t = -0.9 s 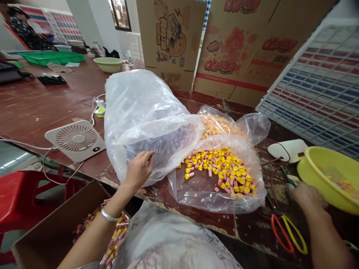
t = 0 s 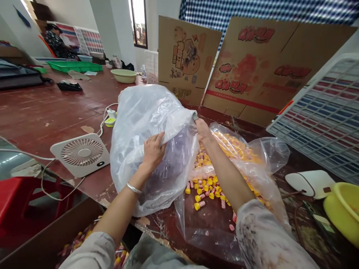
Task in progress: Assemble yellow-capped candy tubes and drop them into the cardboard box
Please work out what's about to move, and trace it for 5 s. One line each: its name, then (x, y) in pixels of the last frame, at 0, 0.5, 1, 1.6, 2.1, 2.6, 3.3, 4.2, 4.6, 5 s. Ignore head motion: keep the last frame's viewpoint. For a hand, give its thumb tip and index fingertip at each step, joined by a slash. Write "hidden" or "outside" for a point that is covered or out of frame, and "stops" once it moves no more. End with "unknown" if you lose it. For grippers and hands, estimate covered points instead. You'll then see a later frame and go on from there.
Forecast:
plastic bag of yellow and pink candies: (230, 191) (230, 191) (230, 191) (228, 192) (235, 196) (239, 201) (233, 193) stops
yellow-capped candy tube: hidden hidden hidden hidden hidden hidden hidden (181, 220) (160, 185) (171, 185)
left hand: (165, 142)/(165, 133) (172, 154)/(171, 144) (169, 185)/(168, 179) (206, 235)/(214, 226) (210, 230)/(210, 222) (187, 236)/(202, 228) (188, 234)/(189, 213) (195, 233)/(191, 230) (162, 182)/(163, 179) (176, 185)/(175, 180)
right hand: (191, 115)/(189, 123) (198, 134)/(199, 135) (246, 198)/(237, 187) (263, 189)/(260, 176) (267, 178)/(262, 175) (266, 193)/(265, 175) (215, 209)/(210, 205) (192, 239)/(187, 210) (235, 220)/(226, 210) (205, 207)/(193, 203)

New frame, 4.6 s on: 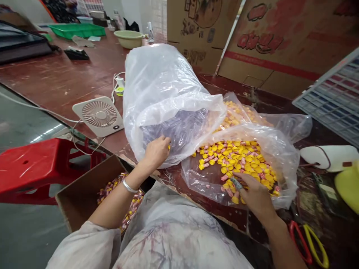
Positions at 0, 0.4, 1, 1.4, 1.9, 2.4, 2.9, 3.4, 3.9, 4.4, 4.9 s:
yellow-capped candy tube: (168, 148) (179, 149) (181, 179) (185, 187) hidden hidden hidden hidden hidden hidden hidden
yellow-capped candy tube: hidden hidden (201, 161) (195, 165) hidden hidden hidden hidden hidden hidden hidden
yellow-capped candy tube: hidden hidden hidden hidden hidden hidden (235, 156) (201, 166) (178, 152) (175, 133) (189, 175)
left hand: (170, 145)/(171, 143) (184, 149)/(183, 146) (192, 174)/(199, 169) (192, 183)/(201, 173) (124, 200)/(126, 199) unknown
right hand: (239, 182)/(232, 174) (210, 170)/(199, 166) (205, 160)/(207, 156) (186, 189)/(192, 162) (257, 181)/(258, 166) (226, 161)/(222, 151) (232, 159)/(230, 153) (204, 175)/(201, 161) (212, 175)/(217, 153) (222, 189)/(210, 180) (216, 176)/(213, 168)

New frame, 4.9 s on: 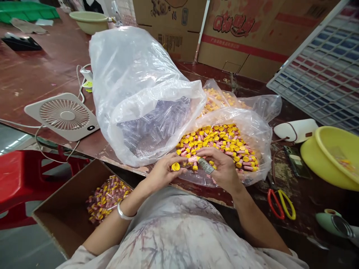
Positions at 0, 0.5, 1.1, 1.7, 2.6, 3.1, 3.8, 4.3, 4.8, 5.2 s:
yellow-capped candy tube: (176, 167) (176, 164) (148, 141) (163, 162) hidden hidden hidden hidden hidden hidden
yellow-capped candy tube: (194, 159) (185, 161) (153, 138) (170, 158) hidden hidden hidden hidden hidden hidden
yellow-capped candy tube: hidden hidden hidden hidden hidden (188, 156) (176, 163) (150, 134) (164, 172) (172, 174)
yellow-capped candy tube: hidden hidden hidden hidden hidden hidden hidden hidden (187, 147) (182, 153)
left hand: (187, 169)/(189, 160) (192, 167)/(188, 170) (152, 142)/(154, 138) (178, 159)/(178, 159) unknown
right hand: (200, 163)/(197, 155) (183, 173)/(180, 156) (202, 170)/(194, 163) (189, 171)/(184, 157) (200, 170)/(186, 166) (198, 158)/(193, 152) (175, 174)/(172, 156) (206, 154)/(197, 152) (192, 145)/(193, 141) (176, 174)/(180, 148)

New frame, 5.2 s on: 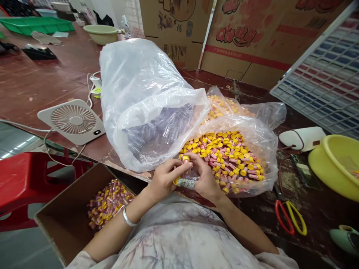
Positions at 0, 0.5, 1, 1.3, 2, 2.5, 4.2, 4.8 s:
yellow-capped candy tube: (176, 182) (171, 140) (170, 156) (179, 175) (170, 150) hidden (164, 179) hidden
yellow-capped candy tube: (186, 160) hidden hidden hidden hidden hidden (171, 172) hidden
yellow-capped candy tube: hidden hidden hidden (192, 171) (176, 147) hidden (181, 171) hidden
left hand: (182, 172)/(190, 161) (170, 138)/(178, 136) (180, 157)/(182, 150) (191, 177)/(191, 172) (179, 153)/(178, 153) (172, 141)/(170, 138) (180, 171)/(180, 173) unknown
right hand: (180, 182)/(184, 155) (213, 164)/(208, 156) (217, 164)/(207, 159) (205, 169)/(191, 162) (203, 167)/(201, 149) (206, 173)/(196, 163) (178, 186)/(171, 159) (209, 169)/(198, 165)

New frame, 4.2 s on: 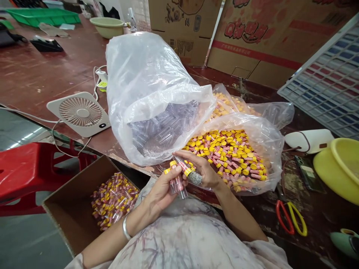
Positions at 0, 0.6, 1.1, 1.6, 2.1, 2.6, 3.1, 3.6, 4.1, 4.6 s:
yellow-capped candy tube: hidden hidden hidden (197, 152) (187, 158) (175, 157) (164, 155) (174, 168) (177, 167) (174, 141)
yellow-capped candy tube: hidden hidden hidden hidden hidden hidden (198, 156) (191, 166) (186, 165) hidden
right hand: (181, 180)/(176, 154) (212, 166)/(200, 161) (199, 172)/(186, 171) (201, 157)/(203, 147) (185, 168)/(183, 151) (198, 169)/(186, 166) (204, 157)/(203, 153) (198, 164)/(195, 162) (186, 174)/(184, 160) (213, 157)/(202, 148)

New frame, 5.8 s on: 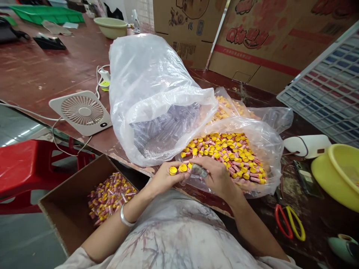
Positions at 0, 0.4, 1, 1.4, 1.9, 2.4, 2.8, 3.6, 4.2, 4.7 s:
yellow-capped candy tube: (173, 170) (159, 179) hidden hidden hidden hidden hidden hidden hidden hidden
yellow-capped candy tube: (183, 168) (166, 173) hidden hidden hidden hidden hidden hidden hidden hidden
yellow-capped candy tube: (190, 167) (173, 176) hidden hidden hidden hidden hidden hidden hidden hidden
yellow-capped candy tube: hidden hidden hidden (200, 161) (193, 150) (192, 157) (185, 147) (168, 152) (184, 168) (185, 167)
yellow-capped candy tube: hidden hidden hidden hidden hidden hidden hidden hidden (201, 161) (193, 164)
left hand: (192, 175)/(190, 173) (175, 182)/(173, 184) (131, 188)/(122, 194) (173, 135)/(173, 131) (180, 162)/(179, 156) (194, 168)/(193, 164) (192, 153)/(190, 150) (179, 155)/(179, 150) (191, 172)/(191, 166) (198, 170)/(195, 171)
right hand: (199, 169)/(188, 163) (183, 189)/(170, 170) (209, 176)/(198, 174) (209, 165)/(204, 159) (202, 149)/(199, 143) (190, 167)/(190, 149) (199, 164)/(200, 144) (211, 166)/(202, 157) (215, 166)/(200, 159) (191, 175)/(189, 159)

